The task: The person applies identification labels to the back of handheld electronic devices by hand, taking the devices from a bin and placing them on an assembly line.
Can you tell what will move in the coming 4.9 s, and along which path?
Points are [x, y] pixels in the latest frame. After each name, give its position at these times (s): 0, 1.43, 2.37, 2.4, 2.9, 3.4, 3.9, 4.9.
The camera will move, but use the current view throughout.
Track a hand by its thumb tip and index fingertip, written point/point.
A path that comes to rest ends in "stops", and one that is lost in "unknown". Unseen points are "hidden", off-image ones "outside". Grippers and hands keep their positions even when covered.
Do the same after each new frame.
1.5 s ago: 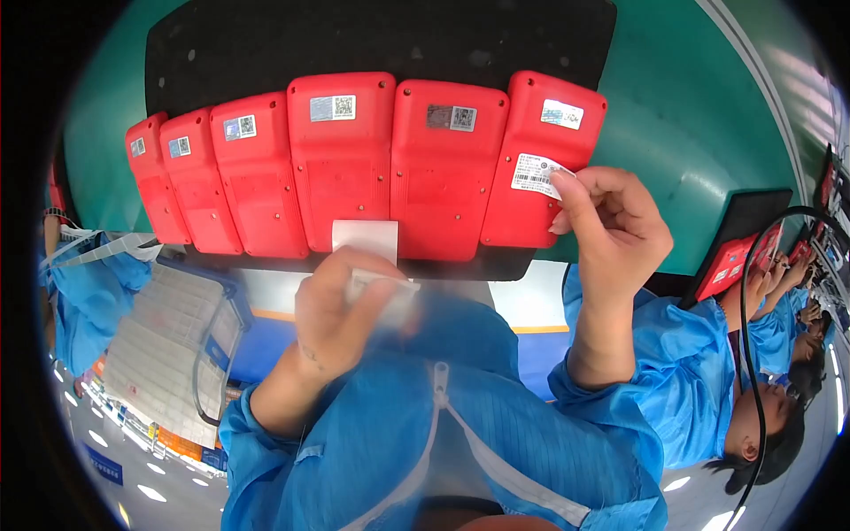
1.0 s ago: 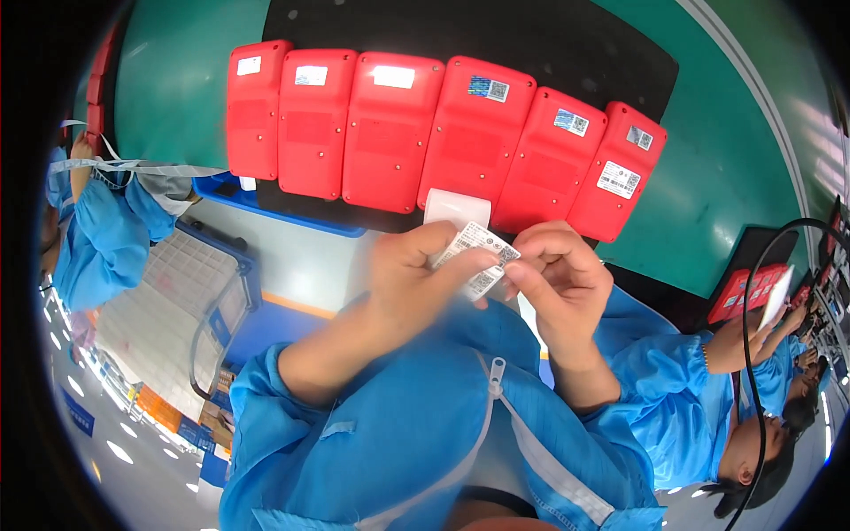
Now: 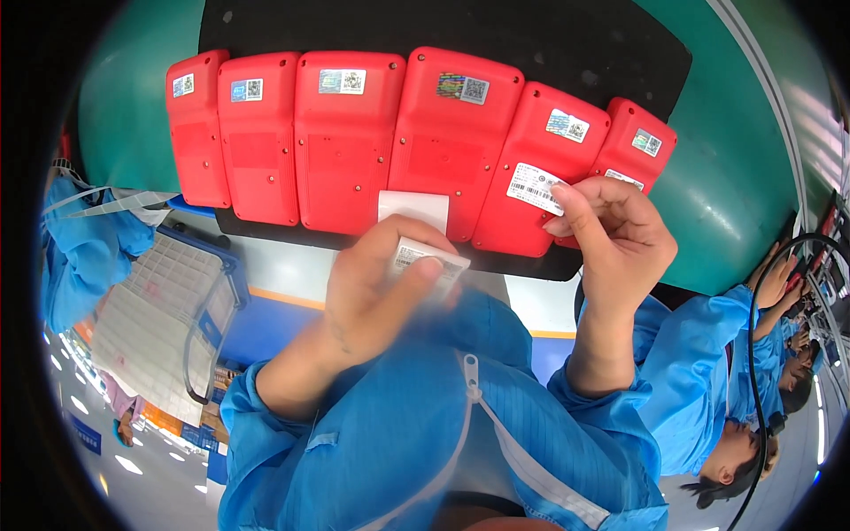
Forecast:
barcode label strip: [430, 268] [385, 266] [346, 262] [346, 261] [322, 257] [314, 259] [296, 267] [277, 241]
white strip of clear film stickers: [413, 211] [367, 208] [319, 222] [318, 220] [302, 207] [284, 209] [283, 222] [266, 198]
white barcode label: hidden [464, 162] [440, 158] stops
white barcode label: hidden hidden [362, 173] [372, 158] [354, 160] [341, 156] stops
white barcode label: hidden hidden hidden hidden hidden hidden [289, 154] [270, 145]
left hand: [433, 264]/[447, 258] [390, 271]/[397, 257] [347, 271]/[361, 254] [345, 272]/[359, 256] [318, 258]/[333, 240] [310, 261]/[318, 256] [301, 278]/[308, 260] [272, 232]/[285, 224]
right hand: [563, 193]/[574, 188] [494, 159]/[503, 152] [413, 187]/[423, 173] [427, 170]/[438, 155] [409, 153]/[424, 144] [367, 190]/[405, 179] [340, 163]/[351, 154] [298, 196]/[326, 180]

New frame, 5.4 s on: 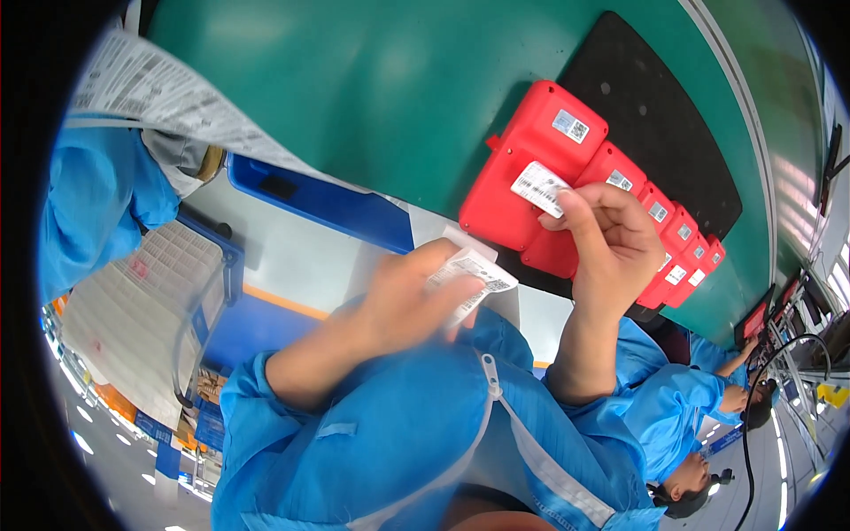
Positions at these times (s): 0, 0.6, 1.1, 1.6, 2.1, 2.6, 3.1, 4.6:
barcode label strip: [475, 279] [469, 265] [494, 344] [366, 239] [435, 242] [458, 245] [482, 257] [530, 278]
white strip of clear film stickers: [470, 243] [462, 229] [476, 278] [484, 297] [461, 293] [473, 285] [464, 290] [517, 306]
white barcode label: [542, 189] [534, 181] [524, 168] stops
left hand: [478, 286]/[482, 276] [467, 275]/[479, 262] [491, 345]/[486, 341] [394, 274]/[426, 251] [466, 266]/[471, 262] [478, 299]/[474, 281] [465, 275]/[473, 268] [520, 289]/[523, 287]
right hand: [568, 195]/[576, 188] [561, 186]/[568, 181] [506, 293]/[531, 246] [489, 312]/[500, 307] [488, 281]/[498, 260] [561, 195]/[567, 190] [549, 177]/[557, 171] [580, 214]/[592, 219]

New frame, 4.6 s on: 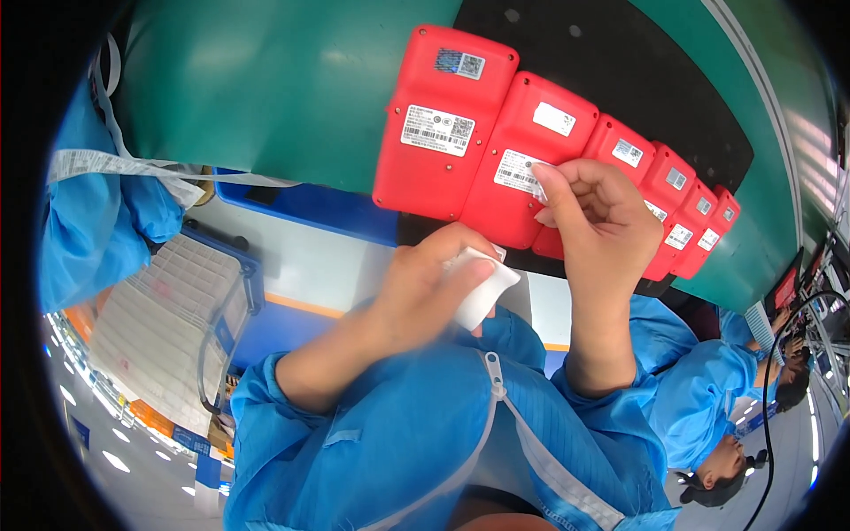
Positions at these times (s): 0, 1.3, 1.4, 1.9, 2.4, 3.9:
barcode label strip: [495, 252] [549, 262] [545, 263] [586, 255] hidden [627, 282]
white strip of clear film stickers: [483, 285] [538, 293] [538, 292] [574, 296] [581, 306] [615, 303]
left hand: [483, 266]/[490, 264] [544, 281]/[543, 274] [545, 280]/[547, 275] [589, 289]/[585, 282] [593, 303]/[595, 287] [623, 301]/[621, 287]
right hand: [540, 172]/[559, 177] [597, 194]/[606, 192] [595, 195]/[612, 198] [613, 269]/[621, 264] [646, 215]/[651, 210] [668, 231]/[672, 230]

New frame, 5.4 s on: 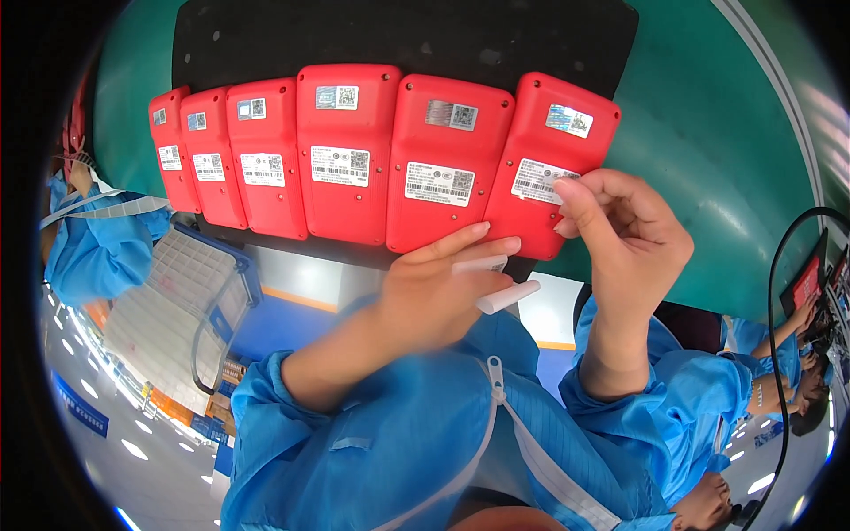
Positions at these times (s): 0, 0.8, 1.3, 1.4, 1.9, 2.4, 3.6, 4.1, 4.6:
barcode label strip: [481, 265] [232, 264] [190, 277] [177, 272] [173, 289] [180, 282] [190, 119] [211, 125] hidden
white strip of clear film stickers: [506, 296] [244, 291] [187, 312] [173, 300] [163, 296] [176, 299] [189, 112] [221, 112] hidden
black tray with six red devices: [385, 139] [387, 75] [409, 38] [406, 39] [618, 111] [780, 263] stops
black tray with five red devices: hidden hidden hidden hidden hidden hidden [398, 88] [357, 57] [322, 94]
left hand: [498, 284]/[502, 277] [244, 296]/[255, 281] [183, 311]/[188, 301] [172, 304]/[178, 294] [165, 296]/[169, 282] [178, 297]/[186, 279] [182, 102]/[201, 83] [220, 96]/[232, 92] unknown

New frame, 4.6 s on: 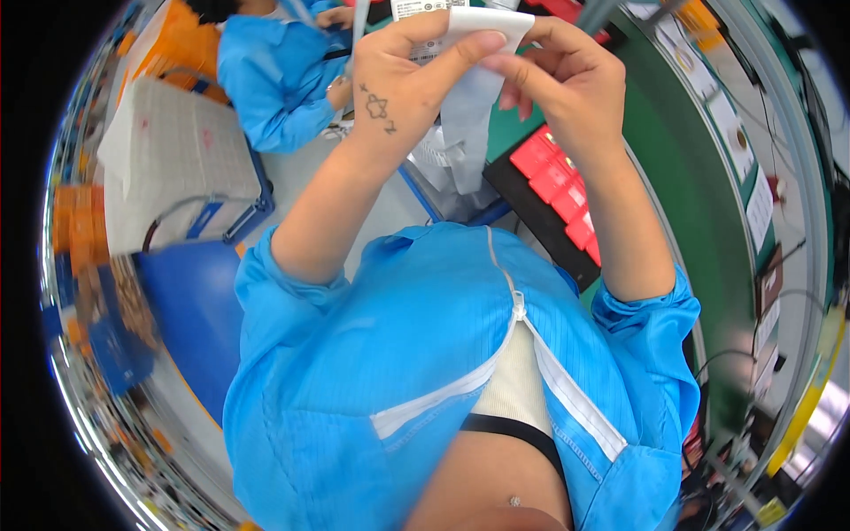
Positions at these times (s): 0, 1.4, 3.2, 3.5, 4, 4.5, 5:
barcode label strip: [420, 20] [487, 147] [563, 266] [565, 257] [562, 253] stops
white strip of clear film stickers: [486, 37] [490, 89] [564, 244] [567, 236] [562, 233] stops
left hand: [479, 46]/[473, 30] [488, 144]/[504, 134] [566, 265]/[563, 267] [568, 260]/[570, 257] [565, 248]/[563, 253] [565, 256]/[559, 257] [561, 255]/[559, 253]
right hand: [498, 75]/[497, 39] [659, 143]/[668, 132] [611, 256]/[615, 256] [608, 252]/[610, 254] [609, 251]/[613, 256] [585, 248]/[589, 247] [597, 237]/[598, 239]

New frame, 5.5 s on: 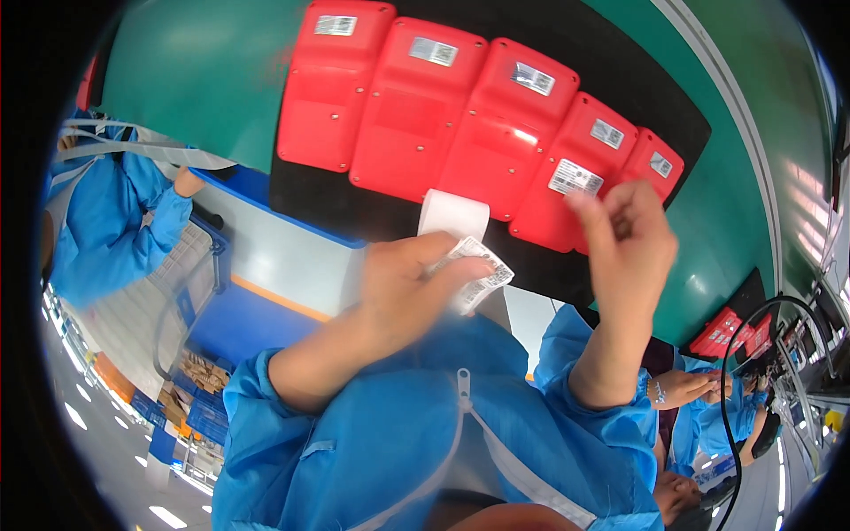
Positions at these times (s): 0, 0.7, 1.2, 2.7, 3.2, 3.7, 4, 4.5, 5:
barcode label strip: [475, 272] [437, 263] [419, 263] [358, 229] [332, 236] [336, 241] [347, 245] [333, 310] [277, 212]
white strip of clear film stickers: [453, 215] [416, 201] [412, 200] [346, 174] [329, 194] [331, 199] [340, 205] [346, 237] [320, 252]
white barcode label: hidden [507, 148] [505, 146] hidden hidden hidden hidden [476, 139] [476, 139]
white barcode label: hidden hidden hidden [451, 128] hidden hidden hidden [400, 118] [400, 118]
white barcode label: hidden hidden hidden hidden [338, 107] [338, 98] [340, 94] stops
left hand: [482, 267]/[482, 269] [436, 268]/[443, 253] [428, 256]/[435, 250] [362, 217]/[374, 227] [331, 244]/[347, 237] [326, 250]/[338, 246] [336, 255]/[349, 254] [323, 303]/[334, 295] [305, 253]/[306, 231]
right hand: [566, 202]/[588, 202] [534, 148]/[544, 145] [530, 143]/[543, 148] [472, 133]/[505, 137] [394, 127]/[403, 116] [390, 98]/[406, 95] [387, 87]/[402, 93] [336, 259]/[342, 236] [326, 265]/[345, 276]

